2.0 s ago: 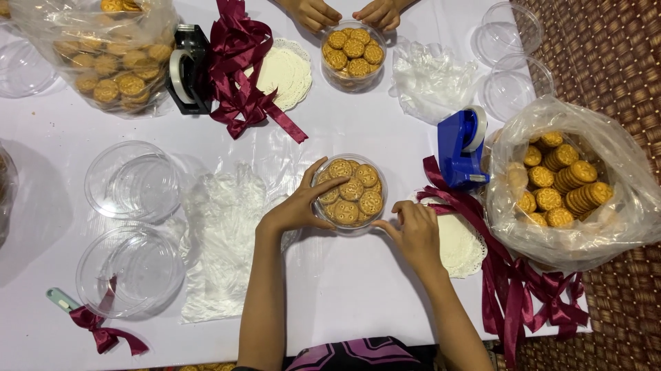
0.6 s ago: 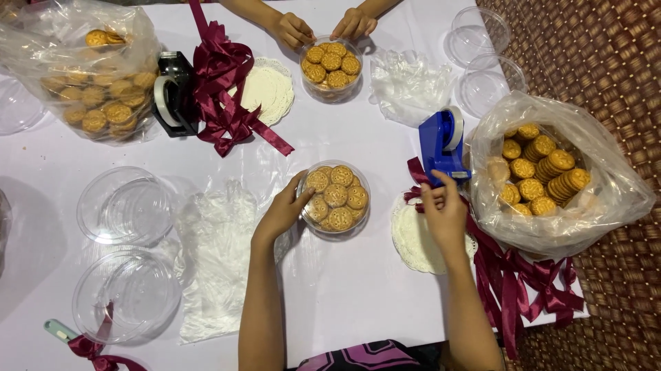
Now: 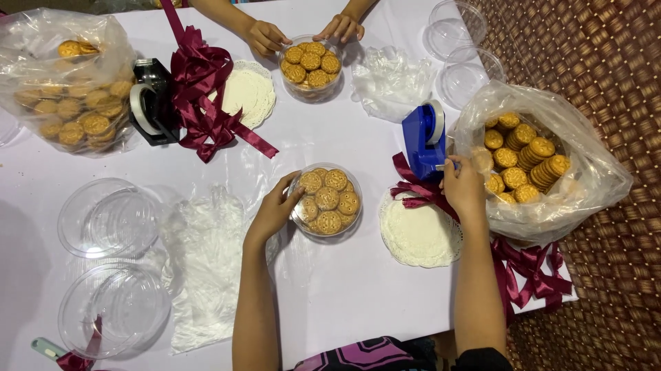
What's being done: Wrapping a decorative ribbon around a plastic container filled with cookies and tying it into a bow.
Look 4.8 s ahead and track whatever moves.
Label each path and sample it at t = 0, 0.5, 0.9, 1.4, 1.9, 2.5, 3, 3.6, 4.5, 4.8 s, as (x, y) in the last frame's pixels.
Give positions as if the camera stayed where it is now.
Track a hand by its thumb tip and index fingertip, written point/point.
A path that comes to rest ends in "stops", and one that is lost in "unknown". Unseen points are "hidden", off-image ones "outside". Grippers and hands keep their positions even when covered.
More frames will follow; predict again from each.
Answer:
piece of clear tape: hidden hidden (447, 169) (447, 185) (446, 188) hidden hidden (329, 247) stops
left hand: (306, 187)/(301, 170) (307, 186)/(302, 171) (306, 186)/(301, 172) (307, 185)/(301, 172) (307, 187)/(301, 173) (306, 188)/(301, 174) (305, 188)/(301, 172) (305, 243)/(291, 175) (326, 254)/(328, 182) (325, 247)/(332, 187)
right hand: (449, 161)/(449, 161) (446, 160)/(449, 164) (452, 170)/(451, 177) (451, 192)/(448, 200) (447, 189)/(450, 198) (454, 194)/(457, 199) (423, 221)/(423, 217) (337, 249)/(340, 251) stops

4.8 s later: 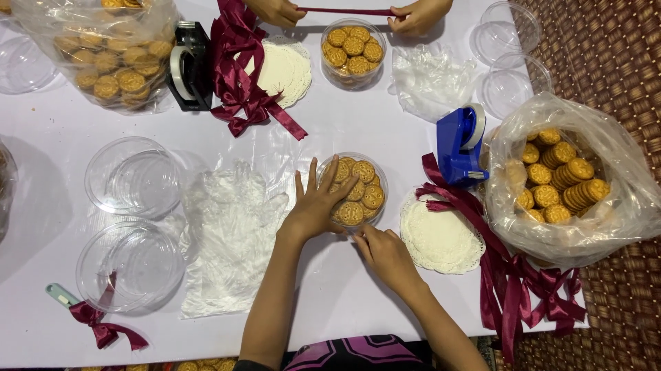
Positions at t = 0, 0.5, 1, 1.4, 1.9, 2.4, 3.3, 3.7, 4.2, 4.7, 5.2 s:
left hand: (342, 236)/(358, 177) (341, 236)/(358, 177) (338, 231)/(358, 177) (336, 231)/(358, 179) (338, 227)/(359, 179) (337, 228)/(359, 179) (321, 212)/(333, 158) (311, 180)/(313, 155) (317, 176)/(310, 157) stops
right hand: (355, 239)/(359, 238) (365, 237)/(369, 236) (366, 232)/(371, 232) (366, 229)/(371, 229) (368, 224)/(376, 225) (367, 224)/(377, 225) (358, 215)/(367, 186) (460, 174)/(467, 165) (477, 165)/(478, 169) (479, 181)/(476, 187) (475, 189)/(473, 194)

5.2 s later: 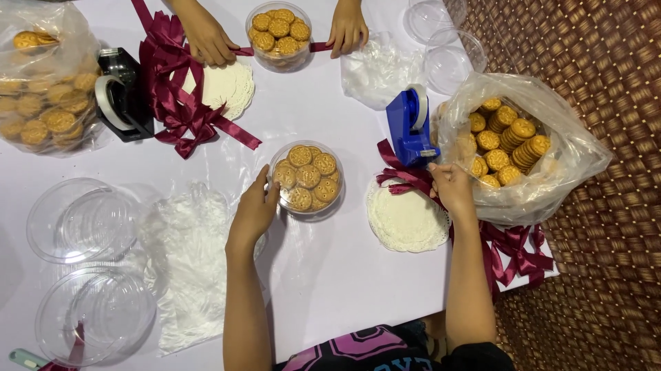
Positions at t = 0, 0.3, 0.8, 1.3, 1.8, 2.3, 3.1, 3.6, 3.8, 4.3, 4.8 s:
round clear plastic container of cookies: (307, 179) (307, 178) (305, 179) (310, 175) (313, 174) (316, 172) (320, 175) stops
piece of clear tape: (428, 164) (428, 165) hidden hidden hidden (346, 224) (332, 218) stops
left hand: (277, 182)/(266, 168) (294, 188)/(266, 165) (296, 191)/(266, 164) (287, 183)/(270, 156) (311, 186)/(306, 156) (300, 177)/(288, 146) (295, 168)/(303, 149) (333, 230)/(337, 172) stops
right hand: (432, 166)/(432, 171) (432, 165)/(435, 171) (438, 180)/(438, 183) (358, 217)/(356, 212) (362, 210)/(347, 201) (351, 220)/(347, 215) (341, 219)/(334, 214) (341, 219)/(341, 211) (342, 219)/(342, 212) (341, 225)/(340, 220) (347, 219)/(346, 215)

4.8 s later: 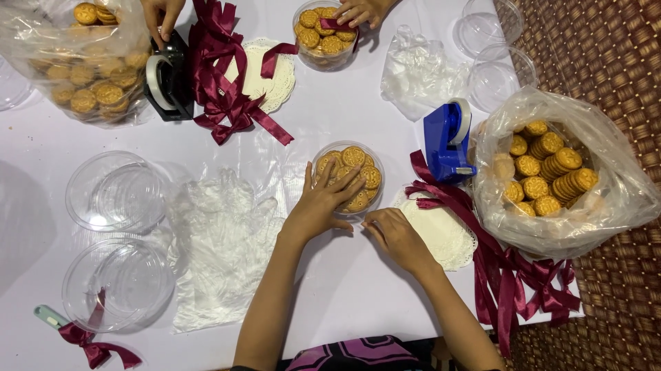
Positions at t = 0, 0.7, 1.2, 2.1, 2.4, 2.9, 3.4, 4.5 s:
burgundy satin ribbon strip: hidden hidden hidden hidden (484, 266) (482, 255) (496, 251) (381, 239)
left hand: (352, 234)/(365, 181) (356, 222)/(365, 183) (351, 221)/(363, 187) (341, 210)/(358, 176) (349, 208)/(362, 178) (381, 217)/(400, 201) (411, 239)/(429, 205) (351, 240)/(357, 240)
right hand: (369, 227)/(369, 224) (368, 220)/(370, 217) (368, 213)/(375, 217) (481, 228)/(475, 219) (489, 251)/(495, 244) (496, 255)/(497, 245) (487, 263)/(477, 248) (409, 243)/(396, 241)

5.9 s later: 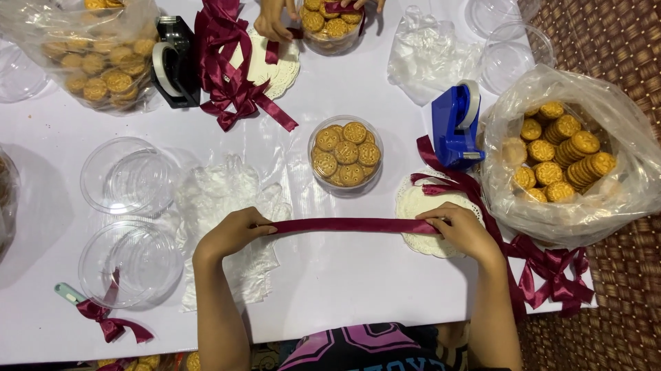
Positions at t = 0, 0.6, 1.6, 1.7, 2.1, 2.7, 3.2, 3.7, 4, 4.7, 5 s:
round clear plastic container of cookies: (345, 154) (345, 154) (345, 154) (345, 154) (346, 156) (357, 210) (352, 219) (348, 202) stops
burgundy satin ribbon strip: (349, 225) (343, 231) (344, 226) (344, 226) (344, 226) (344, 226) (344, 226) (344, 226) (344, 226) (344, 215) (344, 208)
left hand: (272, 231)/(273, 230) (266, 242)/(267, 236) (283, 155)/(278, 138) (292, 145)/(291, 129) (306, 142)/(316, 127) (314, 197)/(326, 177) (306, 210)/(323, 187) (300, 196)/(316, 171) (299, 191)/(314, 168) (321, 182)/(322, 161) (312, 182)/(324, 165)
right hand: (431, 219)/(419, 216) (426, 217)/(422, 211) (409, 170)/(408, 151) (399, 152)/(398, 134) (375, 139)/(372, 125) (384, 199)/(387, 178) (381, 209)/(381, 186) (382, 187)/(377, 168) (381, 180)/(375, 162) (391, 218)/(392, 216) (391, 201)/(393, 201)

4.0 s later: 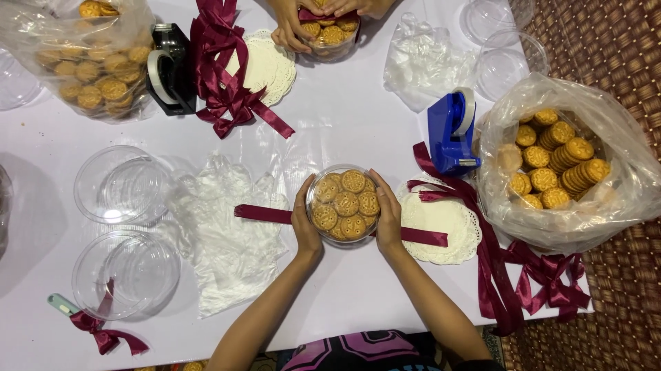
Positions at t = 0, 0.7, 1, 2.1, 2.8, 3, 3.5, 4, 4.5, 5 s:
burgundy satin ribbon strip: (341, 226) (341, 223) (341, 216) (341, 214) (343, 213) (343, 213) (337, 214) (308, 215) (305, 215) (288, 216)
left hand: (296, 199)/(311, 176) (318, 190)/(320, 169) (310, 190)/(321, 173) (296, 214)/(293, 215) (263, 207)/(263, 200) (241, 198)/(240, 189) (249, 212)/(242, 199) (241, 214)/(243, 202) (271, 188)/(270, 170) (344, 197)/(335, 166)
right hand: (378, 188)/(372, 170) (389, 225)/(390, 223) (388, 208)/(390, 207) (390, 202)/(388, 203) (446, 191)/(445, 183) (462, 202)/(463, 201) (429, 207)/(433, 205) (366, 207)/(367, 204) (356, 212)/(353, 208) (353, 212)/(352, 210)

